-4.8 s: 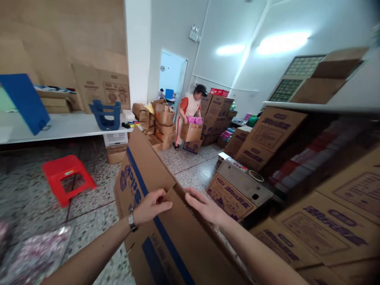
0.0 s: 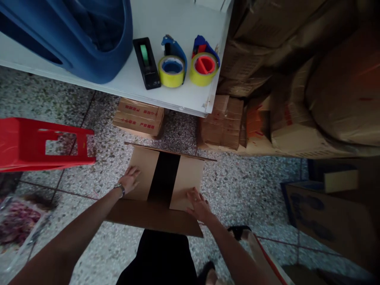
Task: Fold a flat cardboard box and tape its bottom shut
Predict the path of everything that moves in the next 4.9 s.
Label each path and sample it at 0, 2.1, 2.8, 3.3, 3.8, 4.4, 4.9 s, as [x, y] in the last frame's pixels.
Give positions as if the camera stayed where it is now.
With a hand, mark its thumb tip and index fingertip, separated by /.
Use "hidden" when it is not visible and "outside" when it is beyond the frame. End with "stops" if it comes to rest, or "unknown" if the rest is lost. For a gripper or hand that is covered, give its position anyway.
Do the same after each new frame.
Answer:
brown cardboard box with blue print: [164, 188] [165, 179] stops
left hand: [138, 181]/[139, 172] [137, 180]/[119, 172] [142, 177]/[123, 169] [143, 177]/[126, 165] [144, 177]/[128, 165] [139, 168]/[130, 164] [138, 164]/[130, 163]
right hand: [186, 210]/[187, 193] [187, 195]/[197, 185] [191, 192]/[197, 185] [195, 187]/[204, 180] [185, 172]/[174, 161] [167, 183]/[165, 170] [191, 180]/[201, 172]

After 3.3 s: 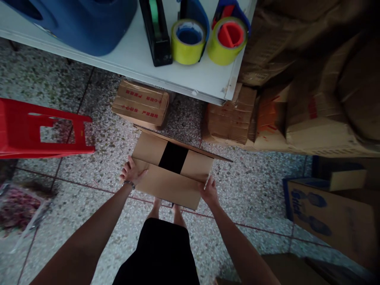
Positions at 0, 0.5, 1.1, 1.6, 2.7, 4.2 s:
brown cardboard box with blue print: [172, 169] [170, 172] [172, 169] [171, 170] [176, 175] [175, 169]
red and blue packing tape dispenser: [229, 33] [229, 33] [229, 33] [229, 33] [229, 33] [231, 43]
left hand: [146, 170]/[128, 156] [147, 170]/[129, 157] [142, 160]/[131, 156] [140, 156]/[132, 154] [157, 152]/[150, 145] [161, 159]/[152, 148]
right hand: [201, 182]/[211, 175] [193, 166]/[181, 155] [171, 176]/[170, 163] [197, 175]/[208, 166] [199, 193]/[210, 190] [239, 48]/[243, 49]

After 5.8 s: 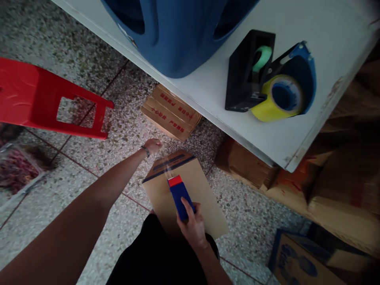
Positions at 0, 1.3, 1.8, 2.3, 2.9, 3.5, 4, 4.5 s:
brown cardboard box with blue print: [185, 198] [187, 196] [189, 198] [190, 200] [194, 208] [197, 213] [187, 203] [195, 206]
red and blue packing tape dispenser: [181, 198] [177, 197] [171, 191] [183, 209] [208, 272] [197, 242] stops
left hand: [161, 146]/[160, 149] [181, 160]/[181, 160] unknown
right hand: [180, 213]/[183, 198] [176, 212]/[177, 196] [177, 199]/[178, 205] [195, 235]/[195, 224] outside/[215, 282] [205, 260]/[203, 248] [204, 251]/[200, 248] [203, 252]/[199, 249]

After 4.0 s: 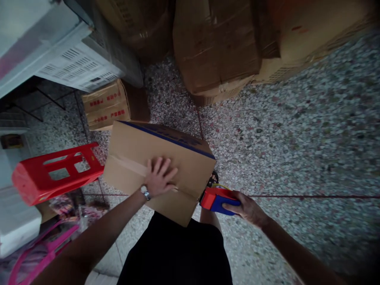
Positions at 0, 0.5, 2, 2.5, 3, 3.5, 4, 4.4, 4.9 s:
brown cardboard box with blue print: [157, 170] [160, 168] hidden [159, 175] [156, 180] [177, 165] [206, 140] stops
red and blue packing tape dispenser: [220, 200] [220, 202] [215, 188] [226, 192] [216, 210] [202, 232] [188, 274] outside outside
left hand: [175, 186]/[176, 169] [174, 184]/[163, 160] unknown
right hand: [233, 206]/[224, 205] [233, 207]/[224, 207] [220, 192]/[209, 184] [218, 181]/[216, 177] [220, 207]/[216, 199] [206, 238]/[210, 218] outside/[201, 241] unknown

